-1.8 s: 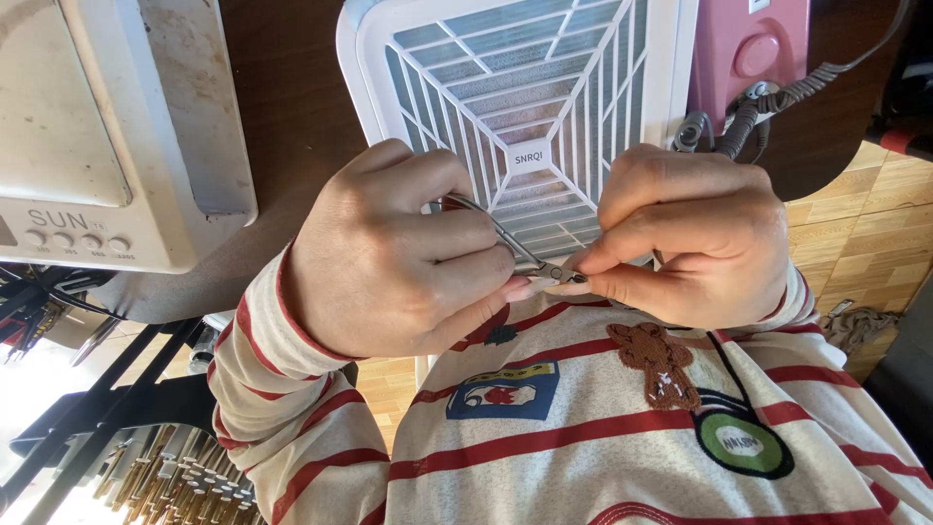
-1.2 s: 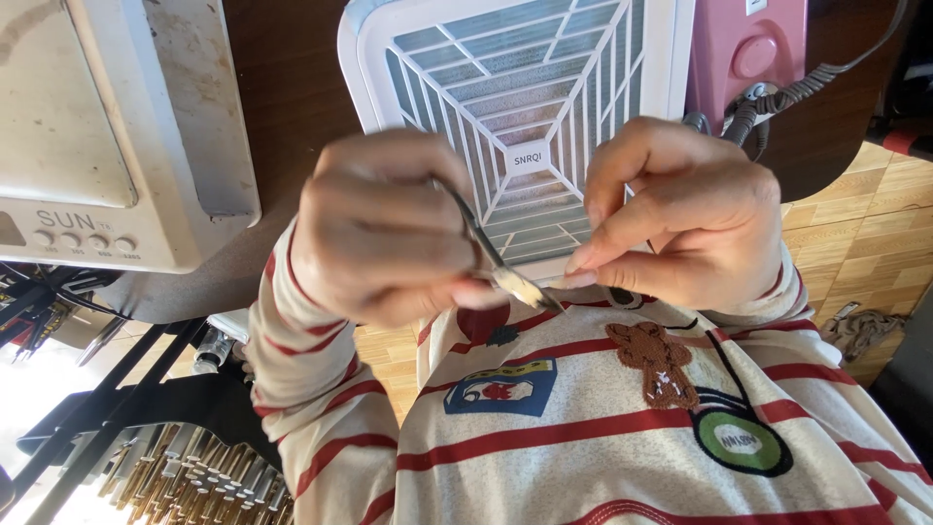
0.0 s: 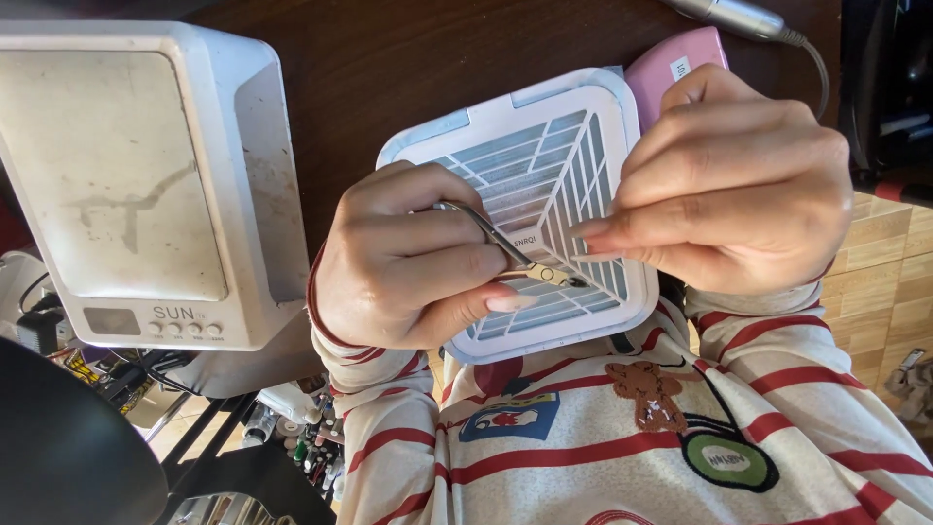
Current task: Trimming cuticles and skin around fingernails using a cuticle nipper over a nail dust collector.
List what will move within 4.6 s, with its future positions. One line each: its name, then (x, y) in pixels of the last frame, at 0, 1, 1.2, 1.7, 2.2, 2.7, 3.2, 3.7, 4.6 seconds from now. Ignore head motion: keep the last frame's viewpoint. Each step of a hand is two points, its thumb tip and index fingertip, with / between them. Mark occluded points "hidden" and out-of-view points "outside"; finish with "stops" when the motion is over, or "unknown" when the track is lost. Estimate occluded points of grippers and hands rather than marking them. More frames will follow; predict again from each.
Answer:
metal cuticle nipper: (509, 254) (506, 239) (507, 240) (506, 241) (510, 245) (502, 244) (505, 248) (487, 246) (505, 261)
left hand: (510, 301)/(491, 269) (523, 264)/(489, 266) (527, 263)/(490, 269) (522, 255)/(505, 273) (519, 252)/(504, 280) (517, 245)/(485, 283) (525, 256)/(483, 285) (491, 262)/(457, 275) (510, 289)/(479, 282)
right hand: (590, 244)/(591, 239) (571, 228)/(585, 245) (574, 222)/(590, 248) (584, 210)/(588, 248) (578, 210)/(593, 254) (571, 205)/(575, 241) (559, 220)/(587, 247) (570, 269)/(587, 253) (578, 309)/(557, 280)

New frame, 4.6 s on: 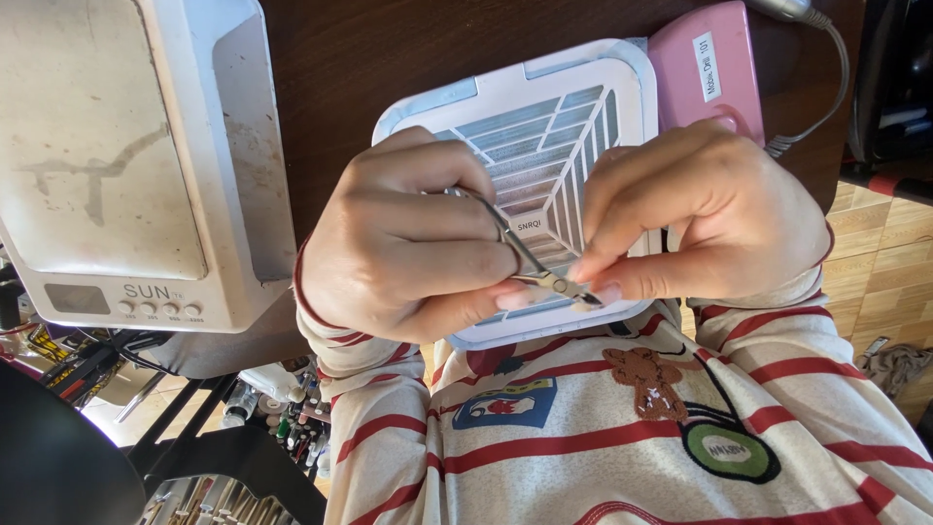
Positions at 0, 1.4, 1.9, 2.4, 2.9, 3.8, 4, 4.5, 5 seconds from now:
metal cuticle nipper: (520, 254) (534, 250) (531, 247) (491, 219) (484, 225) (474, 241) (480, 251) (499, 243) (505, 254)
left hand: (527, 285)/(489, 274) (554, 286)/(504, 265) (541, 287)/(497, 264) (503, 243)/(463, 240) (482, 249)/(458, 246) (491, 272)/(448, 254) (507, 291)/(470, 255) (534, 271)/(479, 256) (546, 282)/(490, 260)
right hand: (591, 305)/(571, 273) (597, 319)/(598, 298) (595, 318)/(590, 290) (582, 259)/(588, 245) (603, 232)/(563, 208) (611, 225)/(632, 234) (631, 220)/(636, 242) (625, 236)/(625, 251) (622, 255)/(621, 261)

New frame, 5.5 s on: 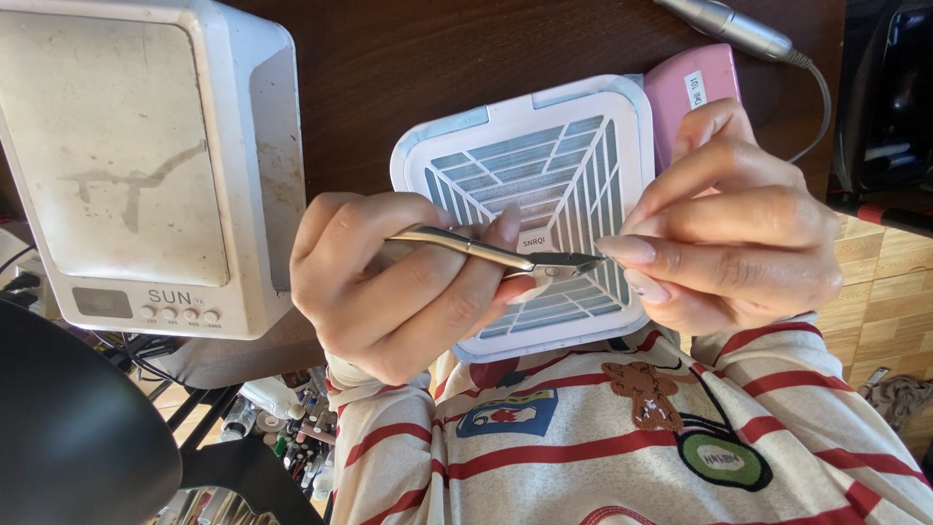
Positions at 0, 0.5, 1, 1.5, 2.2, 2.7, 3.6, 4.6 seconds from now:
metal cuticle nipper: (493, 255) (507, 269) (508, 269) (501, 264) (507, 268) (511, 268) (487, 252) (509, 254)
left hand: (528, 268)/(502, 237) (566, 275)/(527, 251) (564, 265)/(529, 247) (554, 271)/(524, 241) (556, 245)/(527, 253) (560, 255)/(531, 238) (519, 252)/(506, 225) (538, 288)/(497, 268)
right hand: (645, 273)/(619, 247) (639, 257)/(627, 256) (634, 255)/(627, 253) (645, 257)/(633, 247) (647, 260)/(634, 248) (646, 260)/(633, 250) (649, 264)/(629, 251) (638, 284)/(623, 263)

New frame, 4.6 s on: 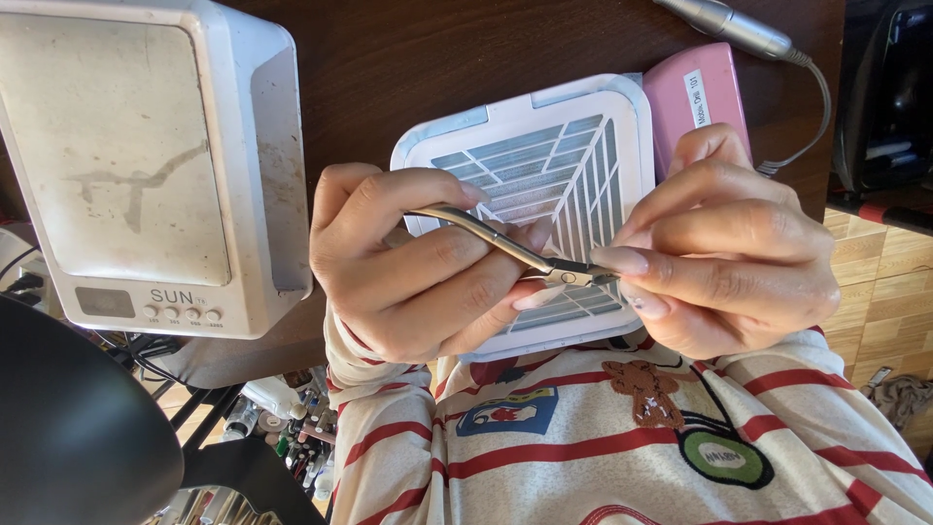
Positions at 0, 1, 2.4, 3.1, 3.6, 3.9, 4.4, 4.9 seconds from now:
metal cuticle nipper: (510, 251) (508, 260) (507, 262) (522, 266) (505, 275) (462, 264) (463, 248) (466, 243)
left hand: (540, 284)/(498, 265) (545, 282)/(511, 263) (548, 258)/(511, 264) (571, 283)/(528, 266) (552, 294)/(507, 278) (503, 263)/(484, 235) (497, 255)/(481, 227) (501, 259)/(486, 219)
right hand: (639, 281)/(624, 261) (637, 265)/(621, 265) (632, 267)/(620, 263) (646, 272)/(629, 256) (641, 265)/(627, 259) (712, 190)/(702, 211) (706, 184)/(688, 178) (671, 183)/(674, 161)

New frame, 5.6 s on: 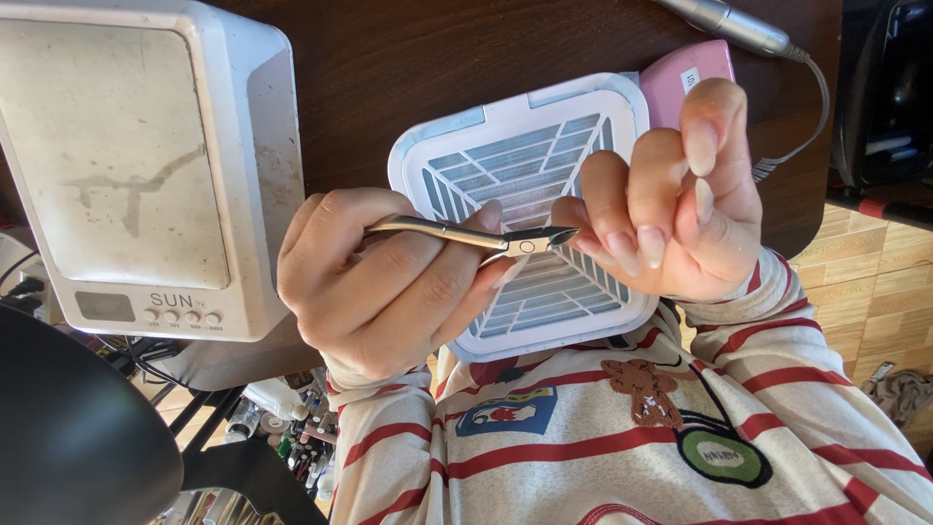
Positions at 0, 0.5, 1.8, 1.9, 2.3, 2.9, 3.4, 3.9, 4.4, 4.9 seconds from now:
metal cuticle nipper: (469, 236) (497, 251) (525, 253) (527, 253) (517, 250) (522, 258) (522, 266) (504, 272) (520, 267) (531, 269)
left hand: (509, 247)/(484, 221) (529, 268)/(493, 254) (577, 248)/(550, 213) (586, 251)/(555, 204) (573, 247)/(530, 244) (567, 261)/(533, 236) (562, 270)/(527, 263) (551, 282)/(508, 273) (575, 262)/(550, 244) (586, 277)/(558, 247)
right hand: (694, 198)/(701, 171) (673, 226)/(794, 184) (666, 233)/(622, 198) (667, 229)/(631, 203) (666, 229)/(651, 212) (672, 245)/(651, 217) (676, 257)/(738, 223) (680, 278)/(631, 243) (673, 259)/(624, 245) (687, 262)/(703, 251)

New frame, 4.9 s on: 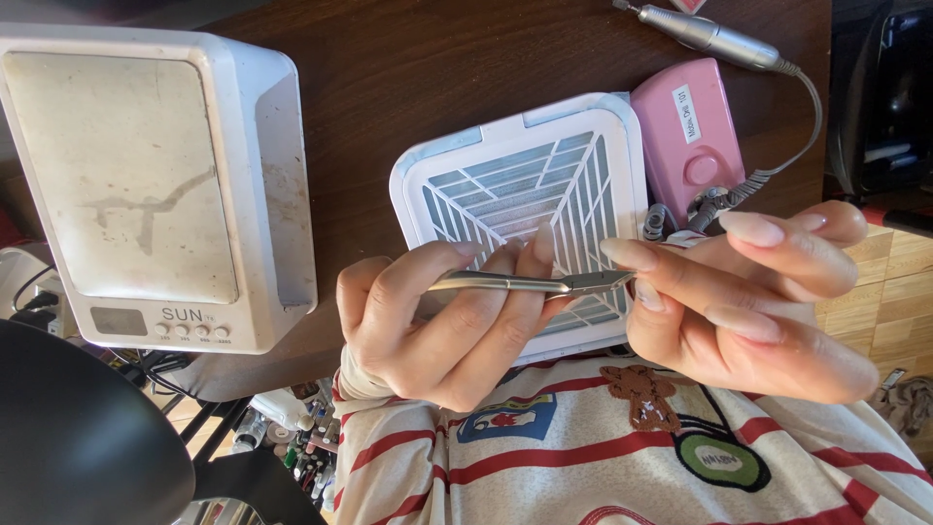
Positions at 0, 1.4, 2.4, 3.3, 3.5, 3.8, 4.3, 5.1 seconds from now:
metal cuticle nipper: (520, 283) (515, 281) (524, 279) (497, 290) (464, 291) (460, 281) (461, 272) (467, 260)
left hand: (571, 290)/(547, 261) (567, 283)/(537, 262) (572, 281)/(541, 258) (543, 283)/(516, 260) (500, 291)/(489, 254) (500, 273)/(489, 247) (499, 270)/(488, 239) (503, 260)/(490, 229)
right hand: (674, 274)/(688, 264) (681, 274)/(742, 310) (674, 281)/(697, 273) (680, 268)/(740, 255) (678, 268)/(750, 260) (676, 207)/(702, 146) (691, 195)/(666, 129) (702, 217)/(699, 149)

